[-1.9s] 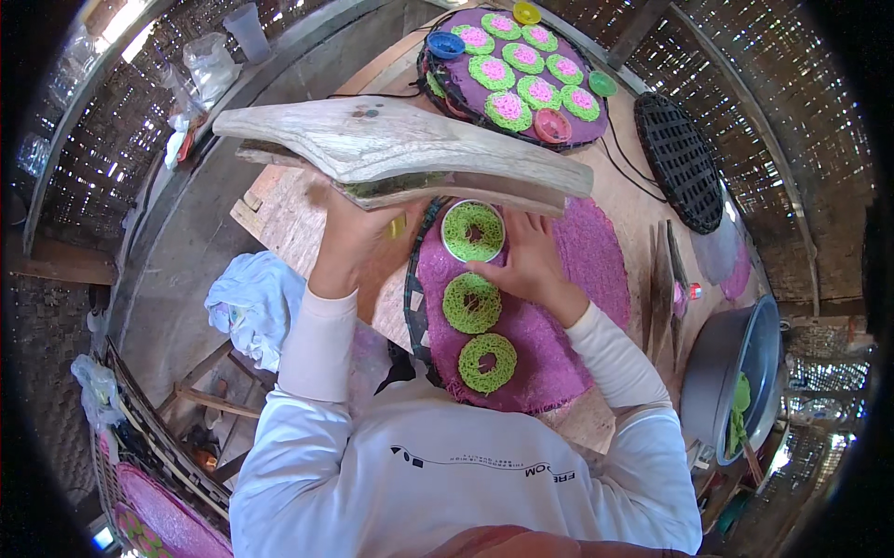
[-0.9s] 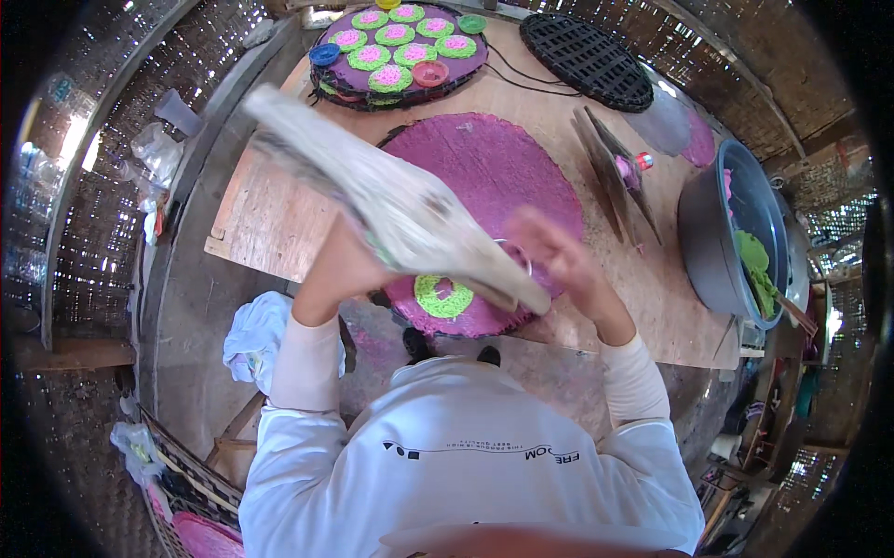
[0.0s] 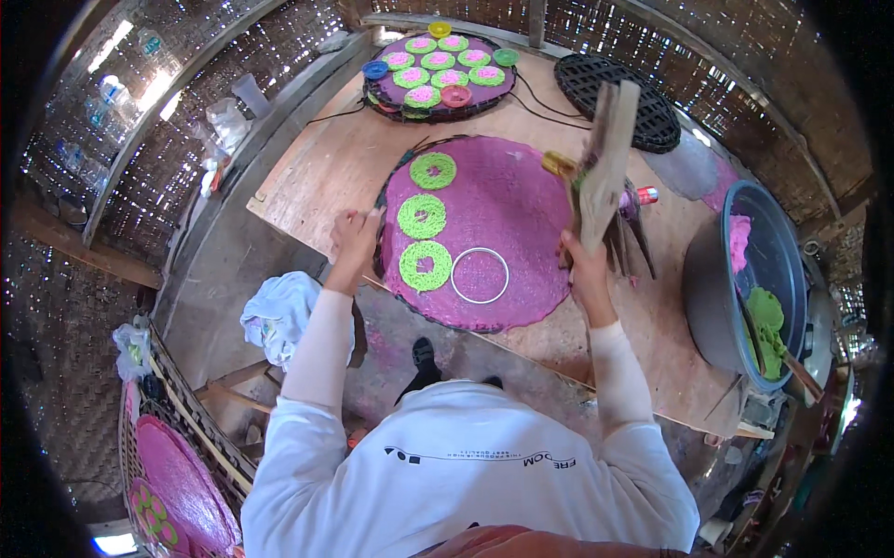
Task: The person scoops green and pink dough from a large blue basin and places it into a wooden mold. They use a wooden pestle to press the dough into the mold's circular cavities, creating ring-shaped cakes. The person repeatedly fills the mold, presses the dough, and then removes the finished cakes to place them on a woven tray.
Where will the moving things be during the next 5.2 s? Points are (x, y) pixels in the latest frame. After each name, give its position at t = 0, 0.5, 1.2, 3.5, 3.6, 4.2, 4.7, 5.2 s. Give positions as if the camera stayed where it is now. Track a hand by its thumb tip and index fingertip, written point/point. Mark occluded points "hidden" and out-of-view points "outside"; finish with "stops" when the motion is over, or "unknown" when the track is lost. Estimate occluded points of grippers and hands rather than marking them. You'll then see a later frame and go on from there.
wooden press handle with white plunger: (609, 167) (517, 233) (481, 250) (348, 211) (356, 215) (619, 322) (700, 400) (708, 232)
wooden press mold with brass barrel: (578, 179) (487, 254) (460, 270) (368, 245) (377, 249) (551, 308) (591, 334) (650, 283)
white plastic ring: (479, 275) (479, 275) (479, 275) (509, 234) (503, 231) stops
round woven tray with purple mat: (478, 233) (507, 246) stops
left hand: (376, 213)/(364, 214) (404, 88)/(467, 72) (379, 159)/(388, 193) (381, 230)/(371, 213) (388, 233)/(375, 210) (570, 328)/(586, 287) (579, 374)/(593, 345) (695, 243)/(679, 179)
right hand: (563, 237)/(564, 227) (555, 320)/(546, 308) (522, 279)/(544, 309) (501, 269)/(525, 199) (505, 243)/(532, 187) (683, 131)/(646, 131) (689, 421)/(720, 385) (785, 274)/(774, 268)

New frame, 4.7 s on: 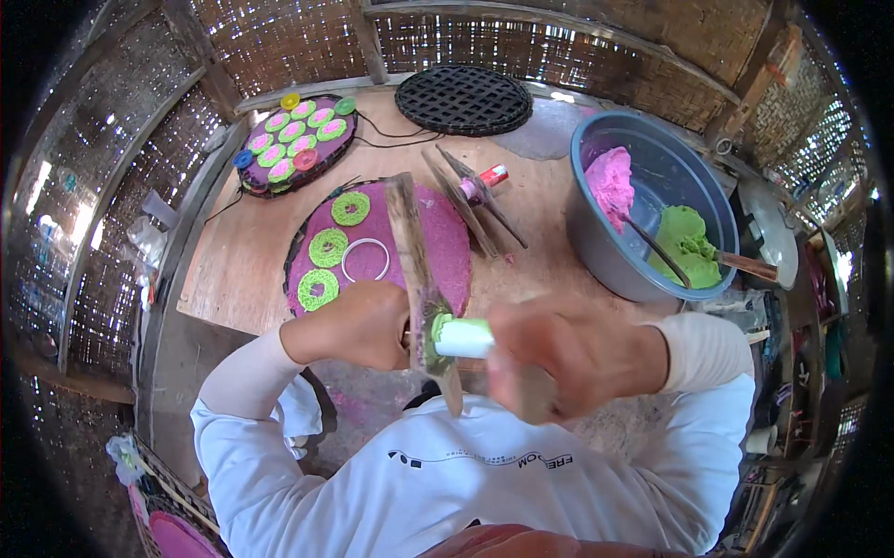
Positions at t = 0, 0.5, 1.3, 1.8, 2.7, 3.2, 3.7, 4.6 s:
wooden press handle with white plunger: (496, 346) (511, 179) (433, 119) (495, 99) (478, 116) (485, 125) (486, 131) (400, 107)
wooden press mold with brass barrel: (426, 321) (418, 254) (369, 207) (449, 156) (450, 169) (455, 174) (467, 188) (433, 143)
wooden spatula with green dough: (738, 262) (738, 262) (731, 259) (726, 258) (710, 200) (702, 233) (730, 259) (593, 222)
dark wooden spatula: (654, 248) (654, 248) (626, 169) (638, 158) stops
left hand: (427, 360)/(435, 330) (440, 198)/(434, 149) (385, 173)/(357, 132) (473, 138)/(427, 103) (471, 135)/(429, 116) (470, 148)/(440, 118) (479, 158)/(453, 139) (463, 162)/(447, 125)
right hand: (511, 372)/(503, 322) (637, 173)/(616, 175) (628, 165)/(639, 159) (723, 265)/(723, 268) (700, 211)/(700, 211) (692, 246)/(694, 244) (706, 271)/(707, 269) (627, 256)/(619, 214)

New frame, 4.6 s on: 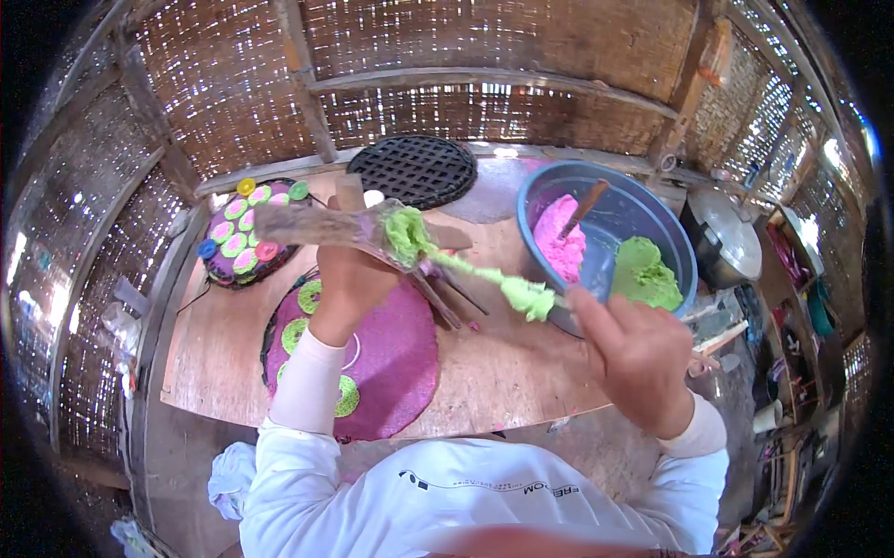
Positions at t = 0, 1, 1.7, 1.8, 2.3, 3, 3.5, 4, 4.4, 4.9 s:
wooden press handle with white plunger: (356, 202) (371, 202) (457, 235) (475, 274) (525, 285) (368, 341) (309, 279) (322, 300) (324, 311) (325, 301)
wooden press mold with brass barrel: (391, 234) (410, 233) (334, 222) (361, 232) (331, 271) (371, 380) (301, 318) (320, 328) (323, 336) (318, 323)
wooden spatula with green dough: (545, 297) (497, 282) (694, 293) stops
left hand: (421, 249)/(402, 216) (422, 226)/(395, 205) (378, 240)/(361, 201) (394, 264)/(388, 212) (360, 284)/(352, 265) (400, 401)/(378, 350) (186, 275)/(224, 223) (233, 287)/(246, 288) (239, 293)/(250, 302) (244, 282)/(252, 299)
right hand: (583, 319)/(570, 284) (524, 309)/(516, 279) (679, 273)/(681, 272) (623, 277)/(618, 270) (543, 277)/(483, 271) (375, 405)/(364, 323) (381, 305)/(383, 319) (370, 312)/(384, 319) (365, 320)/(390, 329) (364, 313)/(396, 313)

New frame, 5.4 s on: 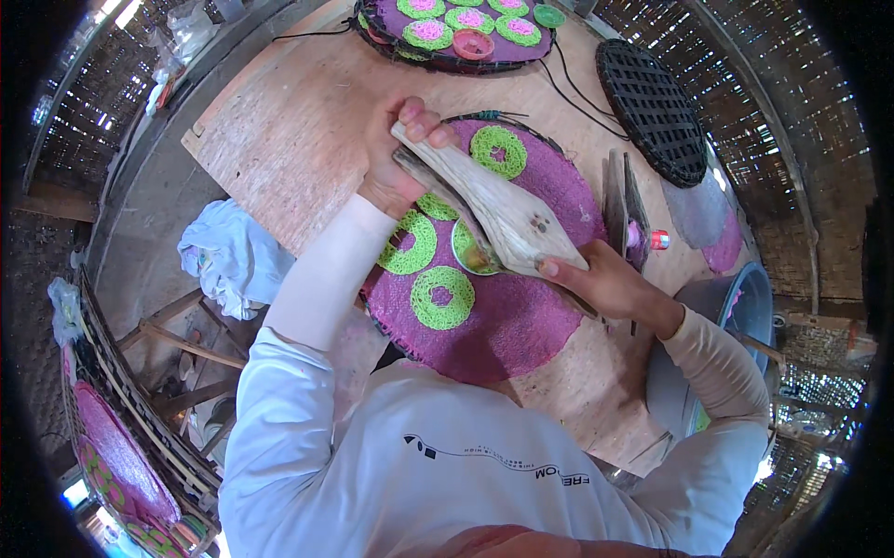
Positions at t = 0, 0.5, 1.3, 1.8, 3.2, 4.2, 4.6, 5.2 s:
wooden press handle with white plunger: (506, 212) (563, 176) (332, 159) (640, 306) (525, 311) (500, 242) (430, 219) (419, 202)
wooden press mold with brass barrel: (478, 244) (518, 202) (330, 217) (564, 336) (497, 333) (468, 299) (416, 273) (409, 251)
white plastic ring: (482, 243) (482, 243) (514, 304) (498, 333) (498, 333) (498, 333) (500, 332) (503, 326)
left hand: (397, 87)/(397, 120) (538, 235)/(552, 169) (368, 220)/(349, 177) (549, 371)/(606, 279) (453, 170)/(430, 215) (522, 305)/(527, 256) (457, 277)/(453, 235) (448, 257)/(442, 222)
right hand: (543, 269)/(566, 286) (602, 253)/(572, 254) (510, 338)/(532, 252) (603, 450)/(572, 381) (542, 356)/(565, 361) (527, 345)/(532, 304) (501, 353)/(533, 297) (498, 356)/(539, 285)

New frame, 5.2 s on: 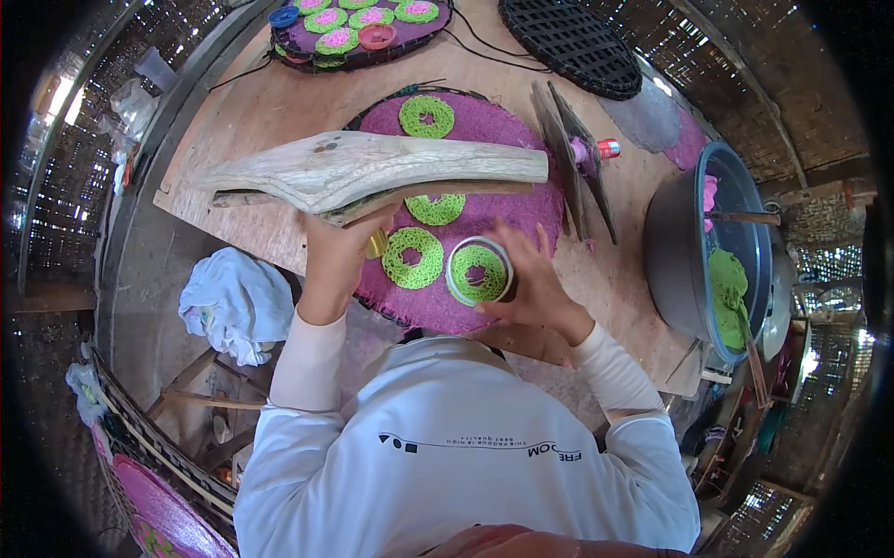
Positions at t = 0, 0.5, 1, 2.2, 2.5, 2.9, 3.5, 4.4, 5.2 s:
wooden press handle with white plunger: (352, 167) (307, 163) (228, 177) (293, 342) (418, 360) (627, 384) (776, 309) (672, 129) (671, 156)
wooden press mold with brass barrel: (356, 212) (316, 204) (246, 214) (309, 392) (244, 323) (511, 360) (619, 353) (626, 254) (646, 253)
white plastic ring: (479, 271) (426, 263) stops
wooden spatula with green dough: (753, 356) (753, 356) (753, 356) (753, 356) (753, 356) (753, 356) (753, 356) (774, 312) (749, 280)
left hand: (392, 207)/(378, 179) (342, 198)/(331, 179) (270, 201)/(257, 190) (347, 331)/(317, 314) (491, 349)/(505, 287) (518, 344)/(515, 330) (620, 378)/(649, 333) (651, 155)/(657, 131) (664, 175)/(660, 158)
right hand: (485, 302)/(498, 220) (533, 220)/(554, 185) (560, 213)/(547, 218) (548, 340)/(535, 318) (656, 313)/(625, 295) (670, 292)/(714, 242) (831, 339)/(833, 333) (771, 313)/(769, 315) (735, 280)/(736, 280)

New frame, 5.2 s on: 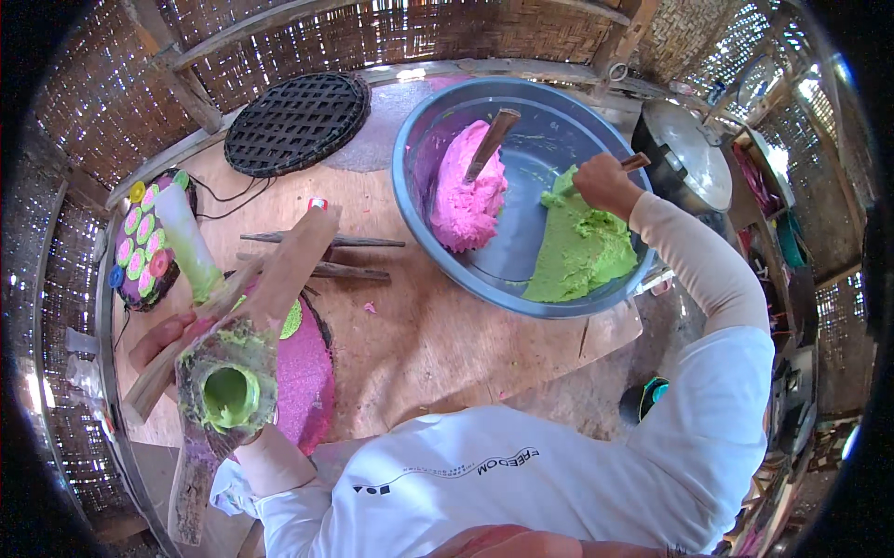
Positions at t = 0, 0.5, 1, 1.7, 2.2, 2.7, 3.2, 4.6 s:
wooden press handle with white plunger: (207, 290) (186, 332) (215, 309) (228, 240) (180, 271) (245, 297) (278, 435) (174, 397)
wooden press mold with brass barrel: (230, 384) (214, 411) (256, 374) (298, 309) (262, 302) (144, 287) (159, 385) (197, 433)
wooden spatula with green dough: (601, 179) (600, 230) (582, 272) (331, 494) (339, 421) (627, 276) (545, 456) hidden
left hand: (202, 320)/(173, 331) (177, 373)/(155, 366) (236, 339)/(212, 330) (303, 294)/(284, 259) (265, 291)/(218, 263) (185, 294)/(178, 255) (164, 402)/(159, 365) (110, 436)/(103, 373)
right hand: (592, 189)/(594, 188) (589, 245)/(589, 239) (602, 269)/(594, 255) (445, 417)/(401, 385) (430, 363)/(421, 335) (628, 267)/(636, 266) (305, 383)/(232, 424) (236, 398)/(264, 383)

